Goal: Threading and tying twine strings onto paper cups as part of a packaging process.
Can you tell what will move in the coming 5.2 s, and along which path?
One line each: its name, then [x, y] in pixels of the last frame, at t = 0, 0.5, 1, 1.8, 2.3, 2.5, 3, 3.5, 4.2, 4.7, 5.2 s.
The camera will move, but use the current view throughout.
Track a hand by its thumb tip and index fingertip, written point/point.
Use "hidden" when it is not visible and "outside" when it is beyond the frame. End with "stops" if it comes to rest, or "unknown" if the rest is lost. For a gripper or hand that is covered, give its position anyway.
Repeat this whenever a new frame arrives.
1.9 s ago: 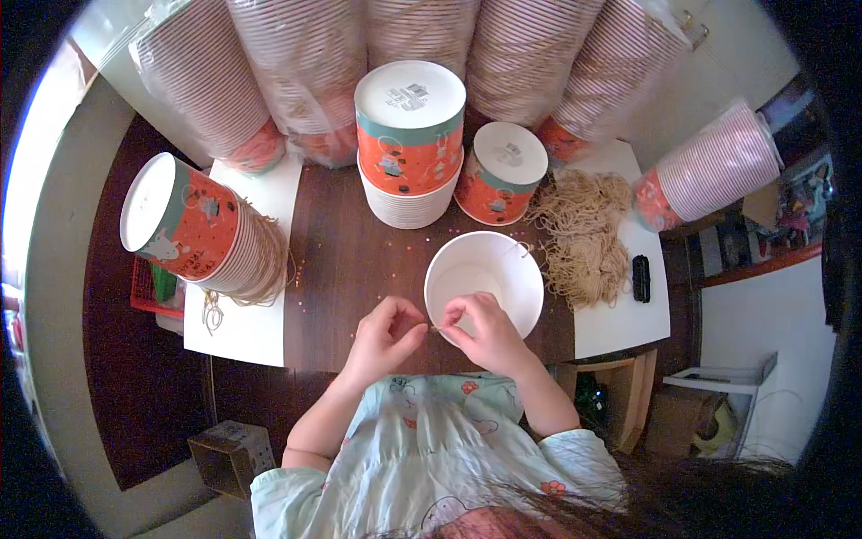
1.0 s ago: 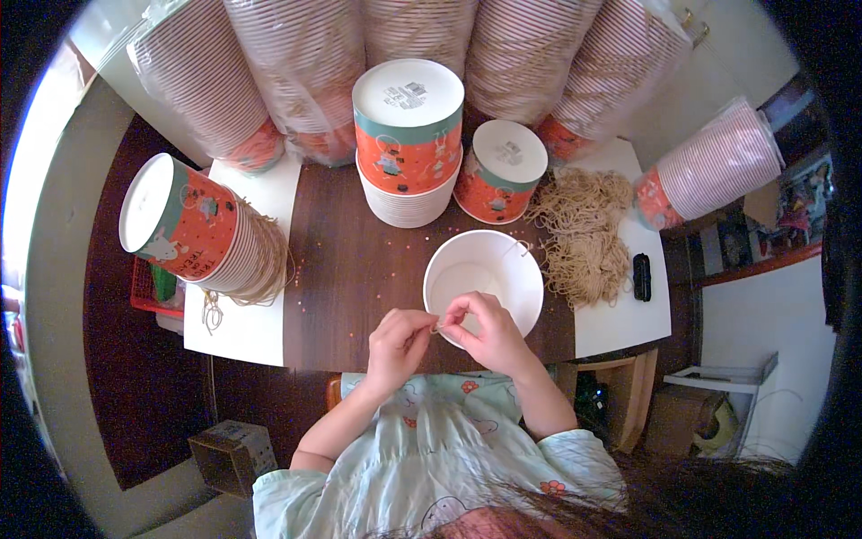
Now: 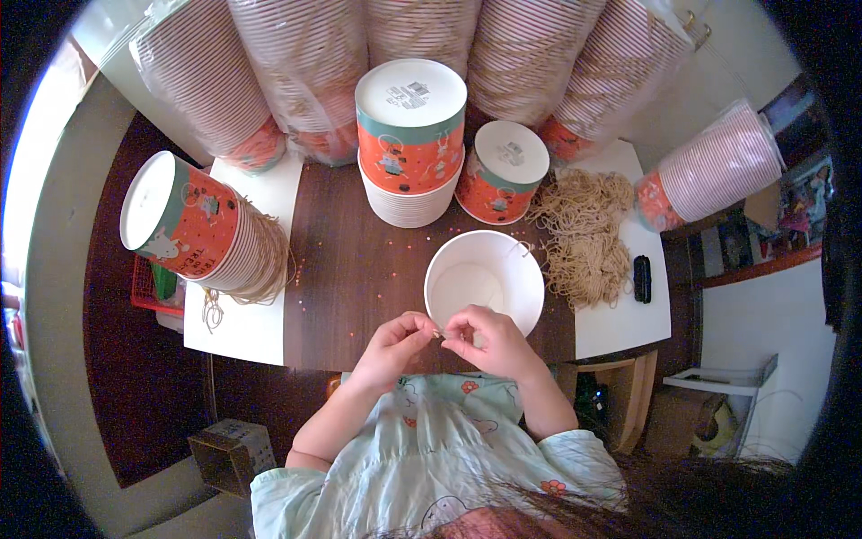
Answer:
orange and teal paper cup: [485, 286] [485, 286] [485, 286] [477, 289] [459, 286] [460, 279] [463, 280] [475, 294] [117, 172] [180, 202] [172, 212]
piece of tan twine: [442, 336] [441, 331] [441, 330] [440, 327] [431, 332] [433, 332] [485, 282] [503, 284] hidden hidden hidden
left hand: [428, 331]/[433, 332] [428, 333]/[434, 328] [430, 332]/[428, 330] [416, 329]/[416, 331] [424, 336]/[422, 326] [426, 336]/[422, 329] [425, 340]/[422, 333] [430, 319]/[419, 315] [127, 247]/[120, 241] [160, 273]/[145, 264] [172, 229]/[159, 235]
right hand: [446, 346]/[453, 330] [447, 332]/[449, 326] [450, 328]/[451, 323] [458, 321]/[458, 319] [440, 327]/[443, 323] [435, 324]/[441, 313] [445, 336]/[460, 333] [444, 355]/[451, 351] [184, 297]/[180, 292] [255, 309]/[238, 296] [398, 255]/[396, 240]

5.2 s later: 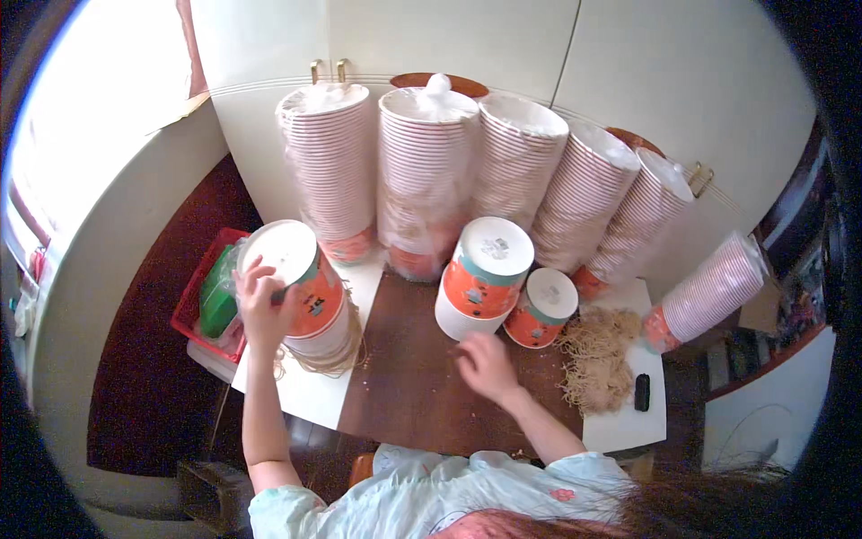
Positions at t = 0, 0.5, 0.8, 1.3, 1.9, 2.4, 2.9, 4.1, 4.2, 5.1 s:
orange and teal paper cup: [543, 309] [543, 307] [571, 321] [524, 373] [504, 385] [498, 385] [490, 387] [498, 384] stops
left hand: [291, 289]/[280, 289] [284, 285]/[277, 274] [413, 355]/[411, 336] [476, 377]/[474, 352] [460, 393]/[452, 370] [459, 389]/[454, 367] [501, 405]/[518, 380] [492, 389]/[498, 362] [465, 380]/[467, 355] [456, 395]/[452, 373]
right hand: [463, 359]/[464, 348] [544, 320]/[551, 309] [601, 327]/[605, 324] [553, 359]/[540, 356] [538, 375]/[526, 366] [523, 391]/[522, 373] [528, 386]/[519, 375] [558, 368]/[562, 368] [566, 368]/[566, 365] [522, 381]/[524, 377]

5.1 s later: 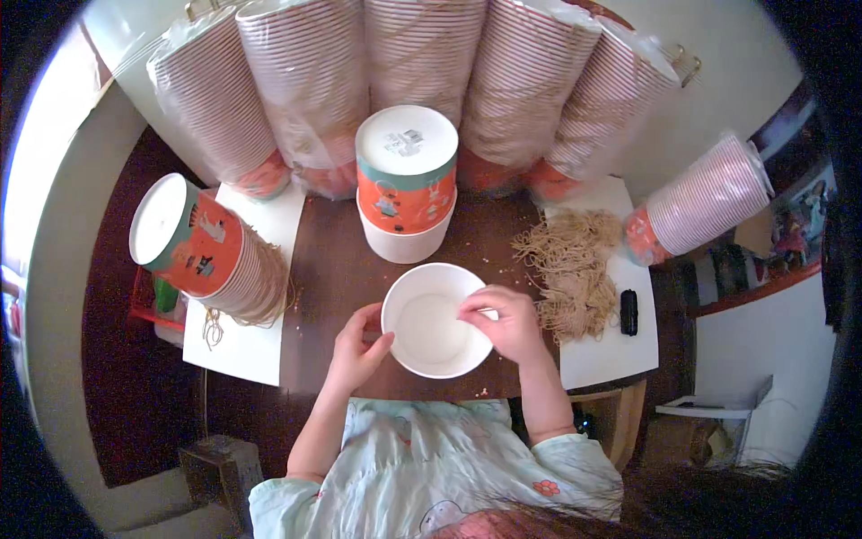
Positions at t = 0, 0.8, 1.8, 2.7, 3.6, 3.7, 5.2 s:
piece of tan twine: [474, 314] [480, 315] [478, 315] [411, 337] [382, 349] [382, 349] [381, 336]
left hand: [390, 335]/[382, 307] [395, 346]/[388, 321] [387, 347]/[386, 339] [355, 336]/[358, 331] [371, 332]/[369, 332] [372, 334]/[369, 333] [375, 350]/[370, 344]
right hand: [463, 314]/[464, 308] [400, 334]/[402, 322] [397, 337]/[399, 326] [409, 347]/[414, 340] [387, 360]/[388, 354] [386, 365]/[386, 358] unknown

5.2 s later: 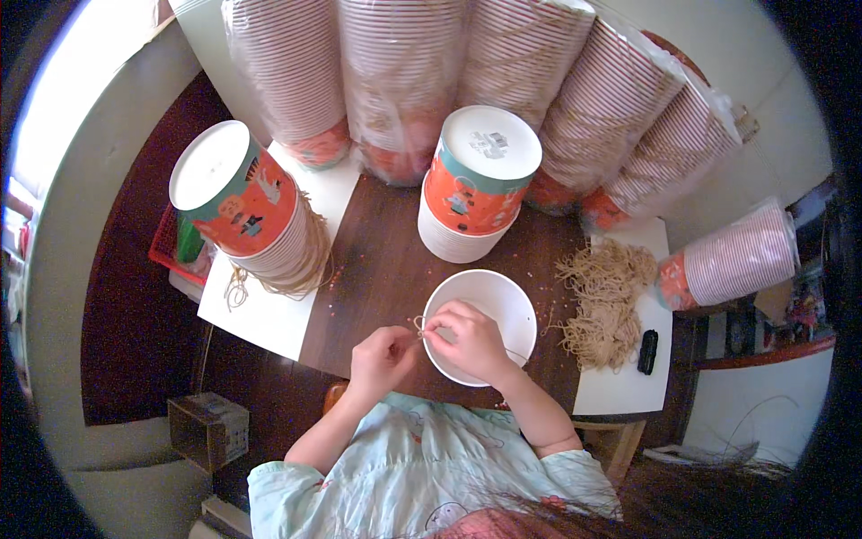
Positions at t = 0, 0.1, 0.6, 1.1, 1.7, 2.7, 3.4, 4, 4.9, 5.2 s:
orange and teal paper cup: [480, 326] [480, 326] [480, 326] [480, 326] [480, 326] [476, 328] [458, 326] [462, 327] [461, 324] [451, 322]
piece of tan twine: [422, 330] [421, 329] [420, 327] [421, 328] [422, 333] [425, 329] [420, 335] [420, 335] [427, 336] [399, 369]
left hand: [412, 344]/[408, 337] [413, 344]/[411, 336] [413, 336]/[411, 329] [416, 335]/[417, 334] [412, 334]/[405, 319] [414, 336]/[411, 335] [398, 322]/[399, 321] [397, 322]/[397, 320] [398, 340]/[395, 331] [391, 339]/[388, 334]

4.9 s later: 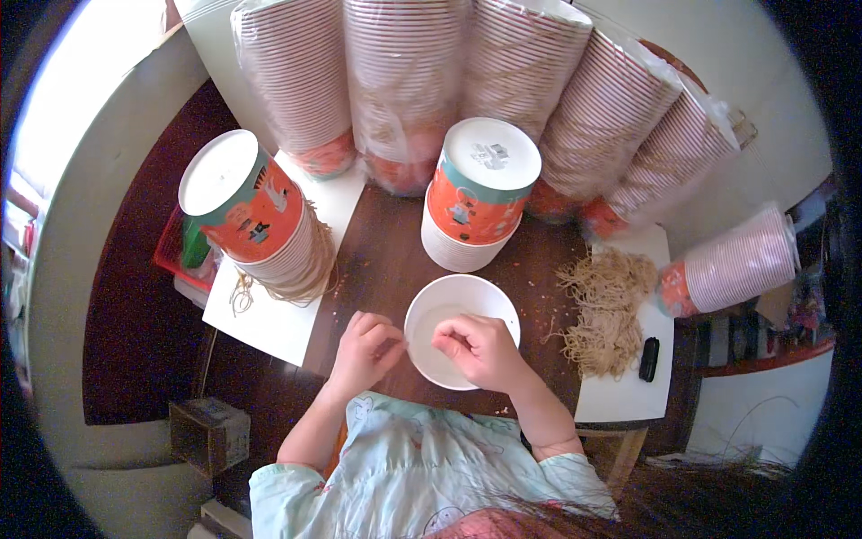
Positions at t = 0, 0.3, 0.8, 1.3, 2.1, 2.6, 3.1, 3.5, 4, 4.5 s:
orange and teal paper cup: [462, 330] [452, 328] [463, 329] [459, 333] [491, 328] [482, 329] [508, 317] [496, 325] stops
piece of tan twine: [428, 342] [402, 375] [393, 387] [393, 392] [451, 418] [525, 427] [553, 369] [559, 345] [443, 383] [449, 379]
left hand: [401, 346]/[398, 337] [393, 345]/[391, 341] [390, 359]/[399, 358] [395, 356]/[397, 362] [417, 317]/[413, 309] [499, 289]/[505, 269] [470, 308]/[461, 299] [454, 342]/[444, 327] [449, 347]/[439, 332] [452, 348]/[441, 335]
right hand: [436, 336]/[440, 336] [412, 393]/[415, 388] [390, 422]/[392, 417] [392, 431]/[393, 425] [479, 457]/[472, 438] [645, 500]/[628, 510] [538, 351]/[542, 347] [467, 338]/[465, 326] [450, 398]/[444, 391] [442, 389]/[450, 375]

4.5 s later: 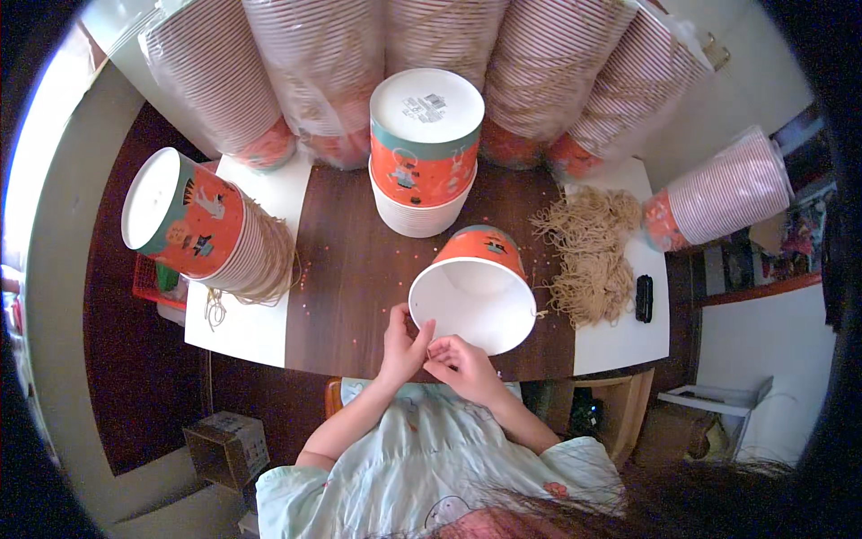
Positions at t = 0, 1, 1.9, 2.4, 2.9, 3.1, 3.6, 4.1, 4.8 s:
piece of tan twine: [431, 354] [431, 312] [428, 313] [428, 314] [428, 314] [427, 314] [427, 313] [428, 315] [441, 339]
right hand: [425, 366]/[432, 350] [433, 314]/[432, 307] [431, 319]/[430, 311] [431, 319]/[430, 314] [433, 319]/[431, 314] [433, 322]/[432, 314] [431, 320]/[431, 315] [429, 318]/[432, 314] [437, 323]/[437, 318]

